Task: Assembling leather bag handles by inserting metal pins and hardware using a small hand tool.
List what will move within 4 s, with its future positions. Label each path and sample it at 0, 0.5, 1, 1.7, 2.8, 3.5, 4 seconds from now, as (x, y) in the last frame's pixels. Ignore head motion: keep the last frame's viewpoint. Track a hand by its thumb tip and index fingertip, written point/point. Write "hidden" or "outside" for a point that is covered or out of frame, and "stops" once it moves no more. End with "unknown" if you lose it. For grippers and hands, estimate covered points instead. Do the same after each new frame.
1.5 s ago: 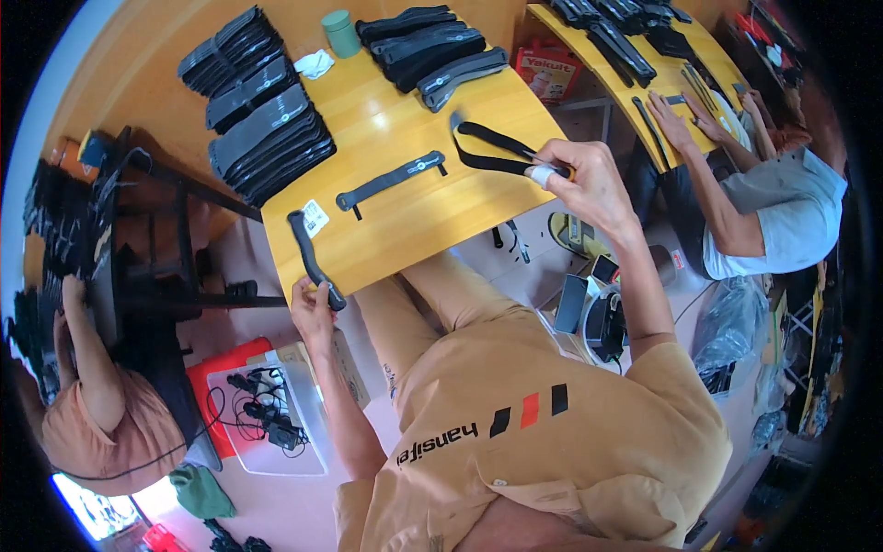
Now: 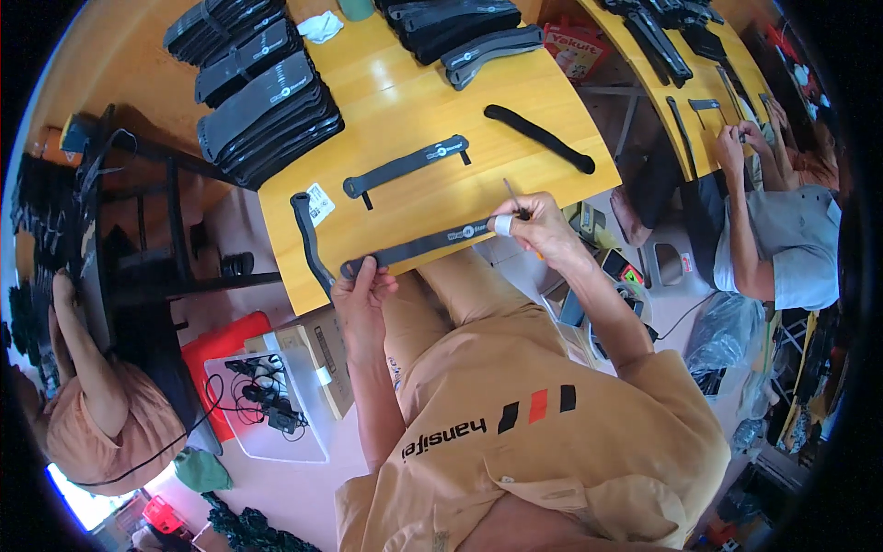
gray leather strap with white logo: (421, 246) (412, 189) (409, 177) (408, 175) (407, 173) (408, 170) (412, 162)
small awl with dark handle: (517, 204) (494, 147) (488, 140) (489, 138) (484, 136) (485, 133) (506, 150)
left hand: (365, 259)/(373, 253) (349, 209)/(352, 208) (354, 197)/(351, 200) (353, 196)/(351, 199) (354, 193)/(348, 198) (353, 191)/(342, 198) (265, 230)/(273, 211)
right hand: (492, 224)/(492, 226) (476, 163)/(476, 164) (472, 155)/(475, 158) (474, 153)/(478, 157) (472, 151)/(479, 155) (474, 148)/(481, 150) (494, 158)/(492, 157)

